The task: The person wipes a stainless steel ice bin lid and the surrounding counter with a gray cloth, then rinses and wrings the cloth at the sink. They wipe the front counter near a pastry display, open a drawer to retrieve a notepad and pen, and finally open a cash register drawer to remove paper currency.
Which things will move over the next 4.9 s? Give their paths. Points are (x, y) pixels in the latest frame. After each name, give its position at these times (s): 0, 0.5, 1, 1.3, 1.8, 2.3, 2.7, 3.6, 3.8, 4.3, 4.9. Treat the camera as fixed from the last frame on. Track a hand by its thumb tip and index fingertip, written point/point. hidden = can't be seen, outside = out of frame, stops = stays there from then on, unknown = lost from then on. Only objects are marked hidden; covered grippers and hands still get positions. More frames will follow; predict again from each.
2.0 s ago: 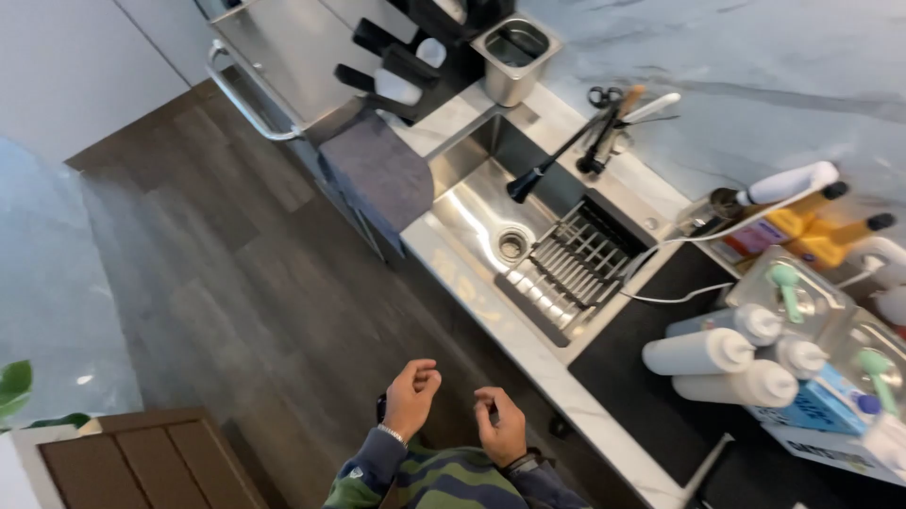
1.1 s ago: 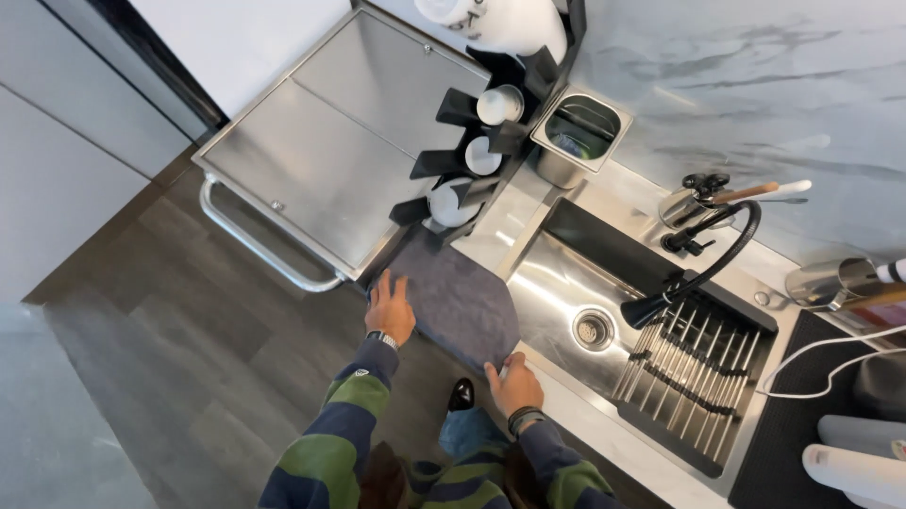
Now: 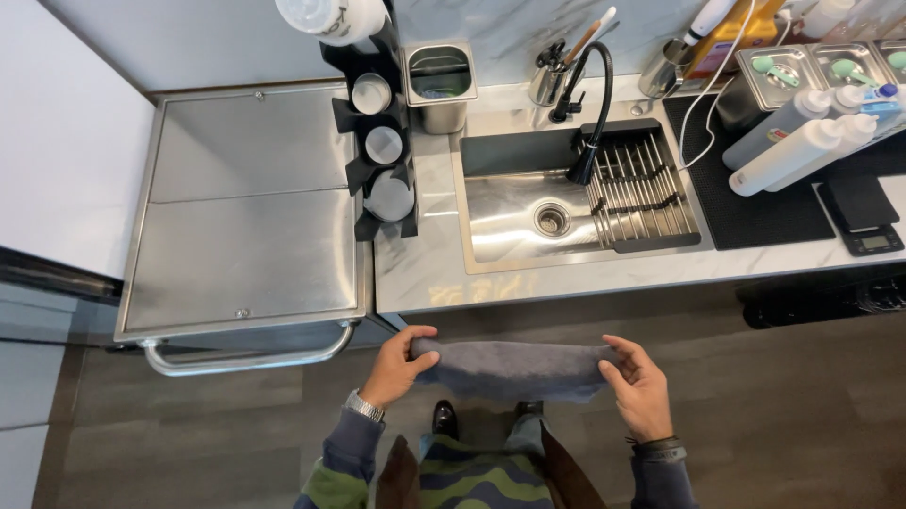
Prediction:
gray cloth: (518, 368) (592, 385) (532, 424) (354, 427) (222, 363) (315, 209) (319, 262) (311, 186) (242, 206) (249, 194) (319, 125)
left hand: (436, 355)/(436, 334) (491, 389)/(483, 391) (386, 419)/(442, 387) (327, 434)/(327, 382) (230, 376)/(254, 331) (241, 301)/(246, 290) (235, 289)/(242, 279) (218, 279)/(221, 268) (218, 278)/(219, 268) (211, 276)/(212, 262) (205, 269)/(204, 259)
right hand: (604, 363)/(605, 339) (707, 376)/(706, 378) (581, 318)/(577, 340) (323, 451)/(327, 442) (247, 363)/(276, 324) (335, 221)/(326, 200) (330, 278)/(328, 256) (311, 182)/(313, 159) (215, 192)/(212, 177) (226, 184)/(225, 161) (323, 130)/(330, 114)

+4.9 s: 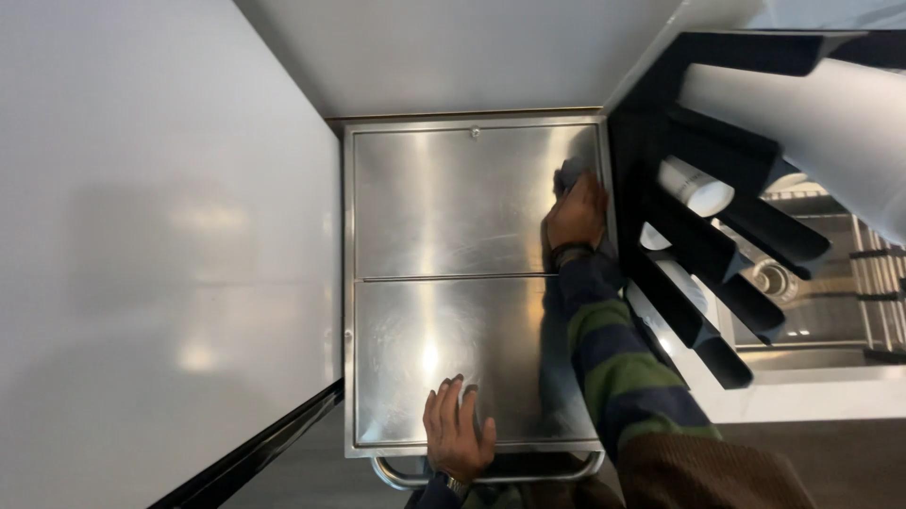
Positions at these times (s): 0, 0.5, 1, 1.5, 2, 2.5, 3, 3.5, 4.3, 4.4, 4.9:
gray cloth: (571, 191) (410, 271) (592, 374) outside (629, 481) (641, 460) (687, 390) (731, 404) (711, 386) (714, 412) (718, 390)
hinged stainless steel ice bin lid: (471, 361) (471, 361) (474, 358) (481, 307) (488, 276) (481, 286) (481, 354) (463, 354) (452, 329) stops
left hand: (490, 419)/(473, 392) (501, 430)/(487, 418) (500, 431)/(496, 424) (506, 316)/(489, 324) (508, 283)/(491, 293) (511, 290)/(493, 300) (517, 416)/(520, 401) (494, 432)/(501, 419) (496, 441)/(485, 416) (514, 451)/(513, 427) outside
right hand: (568, 194)/(582, 174) (376, 268)/(352, 250) (593, 380)/(602, 357) outside (644, 479)/(640, 451) (661, 452)/(665, 433) (674, 408)/(694, 385) (696, 403)/(708, 368) (693, 386)/(715, 359) (702, 421)/(703, 413) (710, 409)/(727, 385)

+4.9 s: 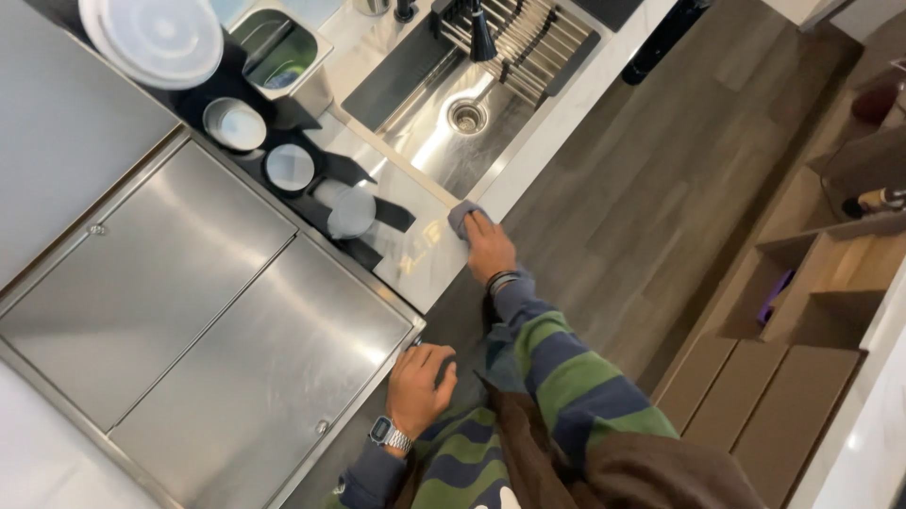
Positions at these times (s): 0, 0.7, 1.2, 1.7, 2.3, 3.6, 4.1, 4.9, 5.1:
gray cloth: (467, 222) (608, 113) (567, 169) (568, 146) (676, 124) outside outside outside outside
left hand: (450, 365)/(453, 353) (568, 219)/(562, 212) (545, 152)/(550, 152) (553, 134)/(546, 136) (691, 143)/(683, 123) outside outside (870, 85)/(874, 72) (904, 68)/outside
right hand: (477, 238)/(466, 213) (617, 115)/(605, 109) (607, 122)/(565, 145) (618, 129)/(573, 125) (710, 117)/(681, 142) outside outside outside outside

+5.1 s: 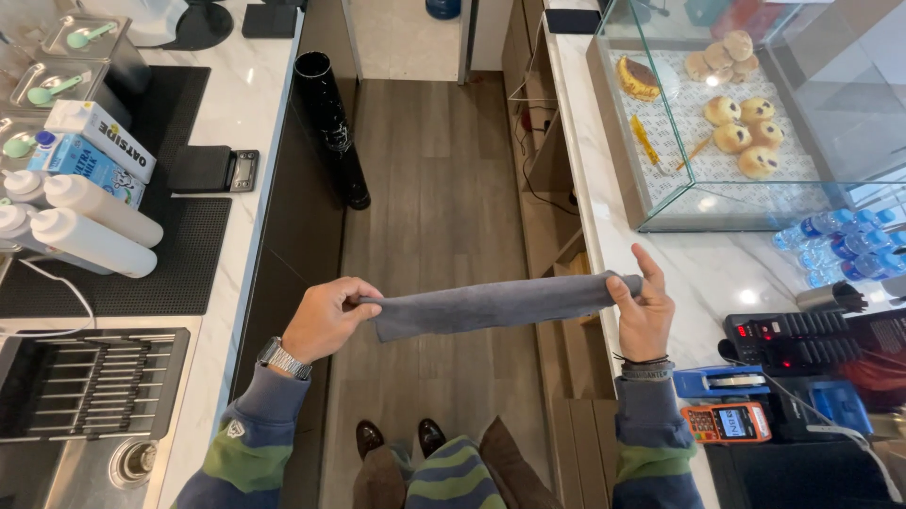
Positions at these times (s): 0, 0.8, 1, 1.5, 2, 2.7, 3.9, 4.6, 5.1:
gray cloth: (493, 304) (525, 302) (550, 326) (539, 340) (447, 337) (100, 502) outside outside outside
left hand: (376, 307)/(380, 295) (393, 200)/(425, 220) (446, 245)/(512, 254) (497, 304)/(524, 298) (413, 295)/(446, 281) (95, 494)/(125, 466) outside outside outside
right hand: (613, 277)/(612, 289) (684, 299)/(699, 286) (666, 324)/(702, 302) (501, 354)/(504, 315) (486, 305)/(521, 265) outside outside (41, 471)/(47, 463) outside/(12, 503)

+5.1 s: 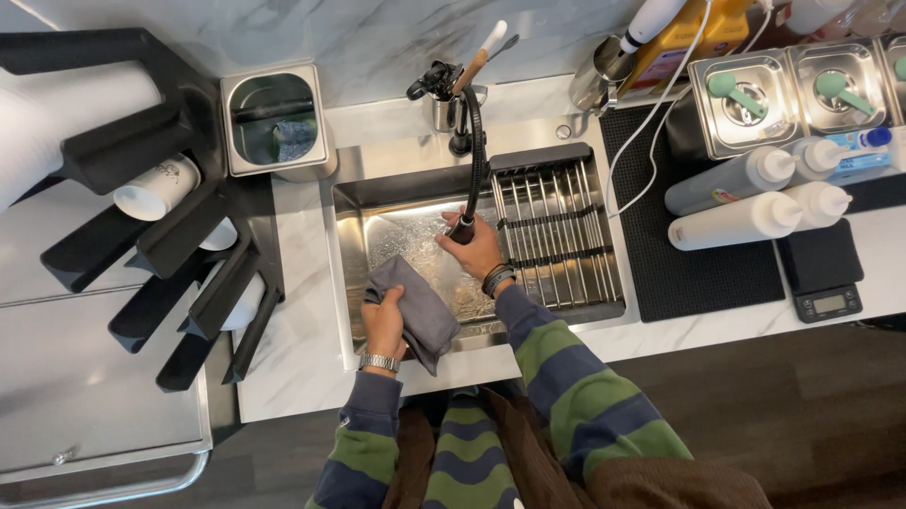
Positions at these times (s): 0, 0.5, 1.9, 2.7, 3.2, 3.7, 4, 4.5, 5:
gray cloth: (416, 308) (388, 318) (424, 229) (439, 248) (431, 225) (433, 247) (436, 239) (436, 251) (419, 231)
left hand: (404, 288)/(392, 278) (386, 299)/(378, 288) (439, 202)/(436, 208) (455, 195)/(432, 210) (424, 207)/(422, 200) (445, 220)/(436, 221) (460, 237)/(443, 236) (434, 223)/(434, 220) (419, 210)/(415, 213)
right hand: (434, 239)/(448, 225) (423, 209)/(441, 222) (420, 255)/(451, 229) (447, 258)/(454, 243) (420, 229)/(415, 248) (417, 264)/(431, 257) (446, 254)/(455, 235) (422, 247)/(424, 251) (404, 252)/(416, 251)

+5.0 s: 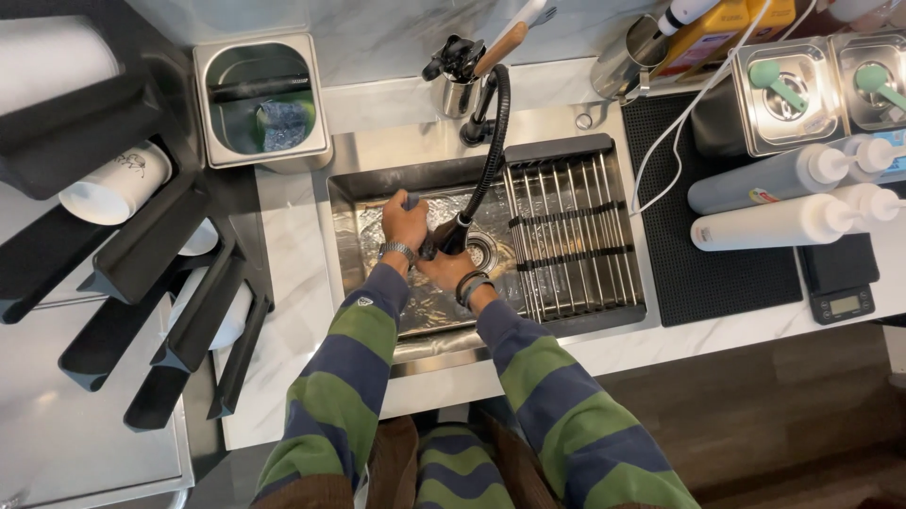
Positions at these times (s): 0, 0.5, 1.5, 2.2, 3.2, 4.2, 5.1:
gray cloth: (423, 233) (412, 268) (396, 278) (416, 277) (405, 305) (421, 293) (417, 246)
black flexible gooseneck faucet: (494, 153) (494, 153) (501, 151) (494, 153) (502, 136) (512, 138) (504, 128)
left hand: (422, 209)/(418, 213) (426, 238)/(422, 248) (408, 280)/(391, 281) (412, 244)/(388, 248) (400, 281)/(390, 282) (413, 266)/(403, 270) (376, 226)/(397, 190)
right hand: (410, 258)/(422, 257) (433, 277)/(439, 278) (493, 123)/(491, 135) (420, 294)/(423, 264) (490, 171)/(472, 191) (546, 171)/(520, 148) (422, 261)/(410, 288)

